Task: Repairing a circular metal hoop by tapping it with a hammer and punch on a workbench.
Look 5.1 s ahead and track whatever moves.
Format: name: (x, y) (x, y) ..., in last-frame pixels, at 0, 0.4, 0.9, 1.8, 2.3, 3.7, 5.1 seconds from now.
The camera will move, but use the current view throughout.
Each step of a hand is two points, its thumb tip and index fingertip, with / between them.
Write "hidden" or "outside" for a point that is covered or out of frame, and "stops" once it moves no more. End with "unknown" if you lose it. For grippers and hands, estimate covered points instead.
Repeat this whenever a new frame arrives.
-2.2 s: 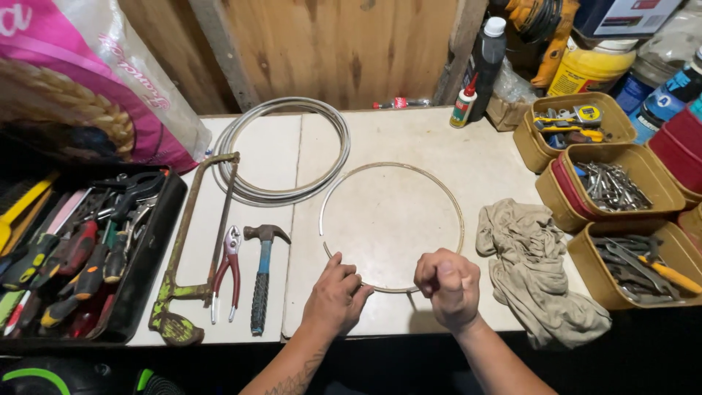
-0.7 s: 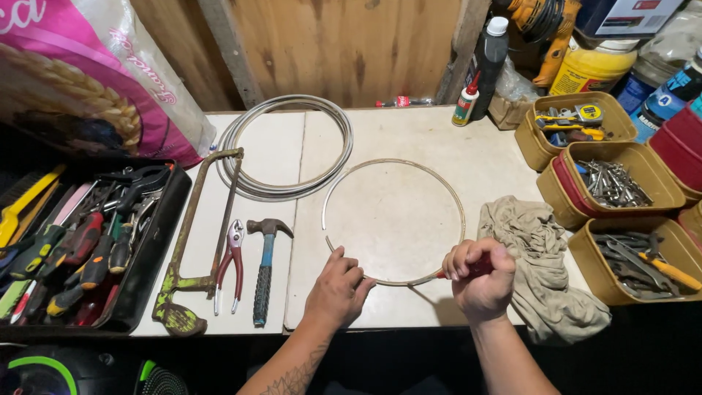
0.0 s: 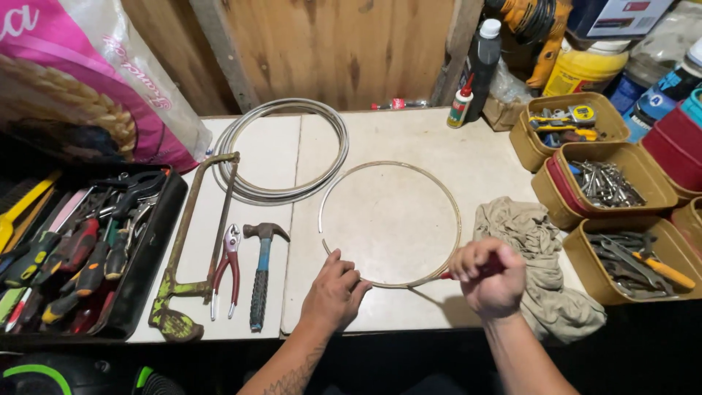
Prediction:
red-handled screwdriver (punch): (456, 273) (458, 277) (452, 275) (442, 277) stops
right hand: (503, 248)/(482, 266) (508, 254)/(485, 271) (501, 252)/(480, 270) (478, 263)/(459, 278) (469, 261)/(457, 280) (452, 254)/(451, 279) (459, 261)/(456, 282)

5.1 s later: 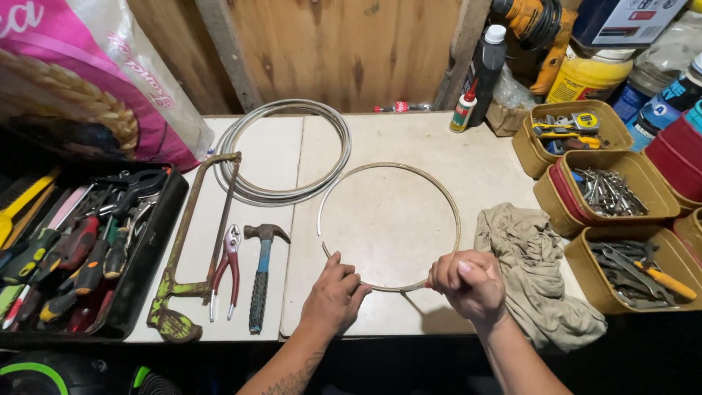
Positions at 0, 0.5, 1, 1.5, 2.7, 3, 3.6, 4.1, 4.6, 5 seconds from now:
right hand: (461, 269)/(457, 289) (475, 261)/(467, 281) (482, 260)/(475, 277) (471, 259)/(465, 277) (482, 269)/(477, 285) (484, 270)/(479, 287) (476, 267)/(469, 284) (460, 276)/(455, 293) (449, 273)/(451, 285) (473, 266)/(466, 281)

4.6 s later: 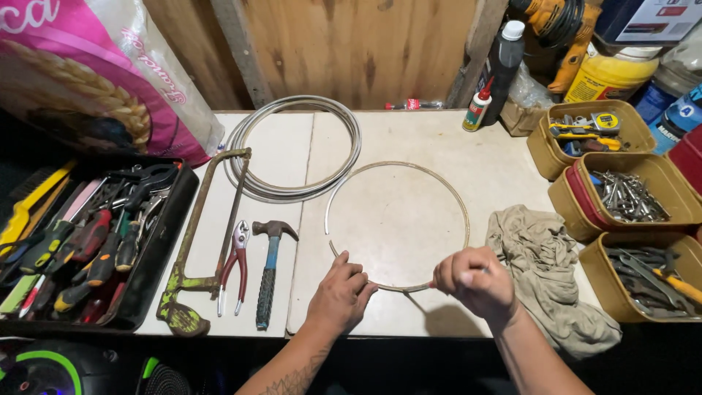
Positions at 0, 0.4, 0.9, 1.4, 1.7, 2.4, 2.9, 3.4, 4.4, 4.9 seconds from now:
claw hammer with blue and black handle: (270, 268) (270, 268) (270, 268) (270, 268) (270, 268) (270, 268) (270, 268) (273, 256) (403, 290) (307, 271)
red-handled screwdriver (punch): (441, 283) (451, 285) (439, 284) (442, 280) (453, 283) (444, 281) (431, 278) (417, 263) (419, 259) (419, 283)
left hand: (376, 287)/(366, 285) (376, 286)/(365, 285) (376, 287)/(366, 284) (376, 287)/(367, 284) (376, 287)/(366, 286) (376, 286)/(366, 285) (377, 287)/(370, 279) (298, 280)/(284, 251) (384, 339)/(396, 280) (304, 298)/(300, 267)
right hand: (461, 279)/(463, 290) (485, 272)/(478, 286) (456, 269)/(455, 288) (453, 268)/(457, 284) (486, 267)/(481, 286) (478, 258)/(463, 272) (433, 253)/(426, 265) (388, 251)/(401, 263) (392, 250)/(409, 269) (429, 254)/(402, 263)

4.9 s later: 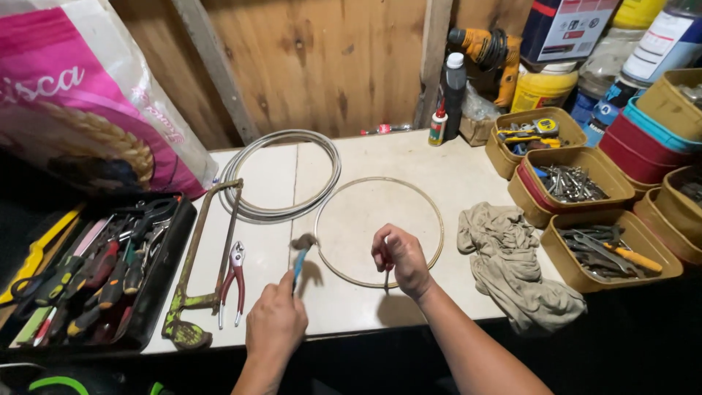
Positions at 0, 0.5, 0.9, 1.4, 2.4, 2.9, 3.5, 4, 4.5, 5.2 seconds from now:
claw hammer with blue and black handle: (296, 274) (280, 292) stops
red-handled screwdriver (punch): (387, 263) (387, 262) (388, 260) (390, 258) (412, 264) (407, 263) (402, 259) (401, 257) (406, 258) (399, 261)
left hand: (295, 298)/(290, 272) (330, 270)/(324, 257) (351, 269)/(339, 260) stops
right hand: (391, 235)/(374, 251) (393, 232)/(377, 244) (387, 227)/(383, 260) (378, 250)/(388, 272) (441, 240)/(432, 258) (432, 237)/(424, 256) (419, 241)/(417, 260) (406, 249)/(412, 267) (426, 240)/(422, 253) (402, 239)/(399, 257)

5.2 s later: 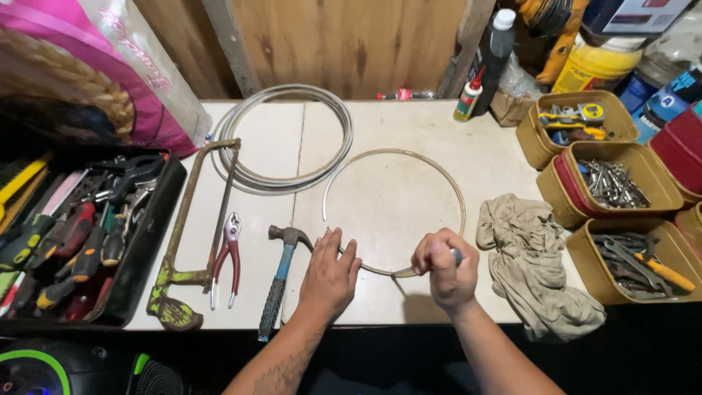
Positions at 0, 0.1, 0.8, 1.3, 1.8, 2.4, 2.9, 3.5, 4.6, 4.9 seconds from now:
claw hammer with blue and black handle: (281, 275) (281, 275) (308, 259) (409, 284) (397, 274) (345, 284) (349, 290) (355, 294) stops
red-handled screwdriver (punch): (428, 266) (426, 266) (407, 249) (409, 248) (408, 243) (413, 247) (434, 259) (429, 263) (468, 270) (506, 259)
left hand: (361, 259)/(354, 242) (352, 263)/(346, 244) (315, 288)/(304, 263) (393, 329)/(403, 278) (381, 325)/(386, 280) (343, 307)/(342, 278) (347, 317)/(345, 286) (350, 320)/(351, 290) stops
right hand: (434, 241)/(427, 260) (420, 243)/(420, 262) (382, 237)/(394, 251) (384, 238)/(394, 250) (385, 236)/(406, 254) (386, 236)/(397, 250) (411, 245)/(418, 259) (427, 241)/(428, 260) (522, 253)/(518, 263) (575, 237)/(559, 247)

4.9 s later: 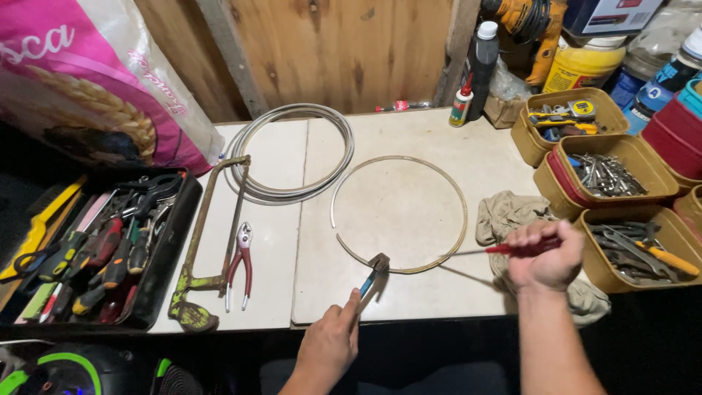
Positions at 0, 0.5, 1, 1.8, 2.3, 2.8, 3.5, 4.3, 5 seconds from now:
claw hammer with blue and black handle: (361, 294) (361, 294) (361, 294) (361, 295) (362, 294) (363, 280) (399, 280) (393, 269) (386, 248)
red-handled screwdriver (punch): (499, 249) (458, 256) (454, 257) (454, 257) (450, 259) (444, 258) (425, 247) (426, 244) (421, 237)
left hand: (357, 321)/(357, 291) (356, 323)/(357, 292) (357, 323)/(357, 292) (356, 323)/(357, 292) (359, 323)/(358, 293) (363, 304)/(360, 271) (374, 321)/(390, 284) (373, 311)/(384, 273) (370, 290)/(380, 244)
right hand: (562, 224)/(548, 234) (511, 225)/(498, 238) (502, 226)/(490, 239) (504, 227)/(492, 241) (458, 234)/(455, 246) (436, 235)/(435, 253) (402, 231)/(413, 247) (409, 240)/(401, 225) (405, 224)/(410, 233)

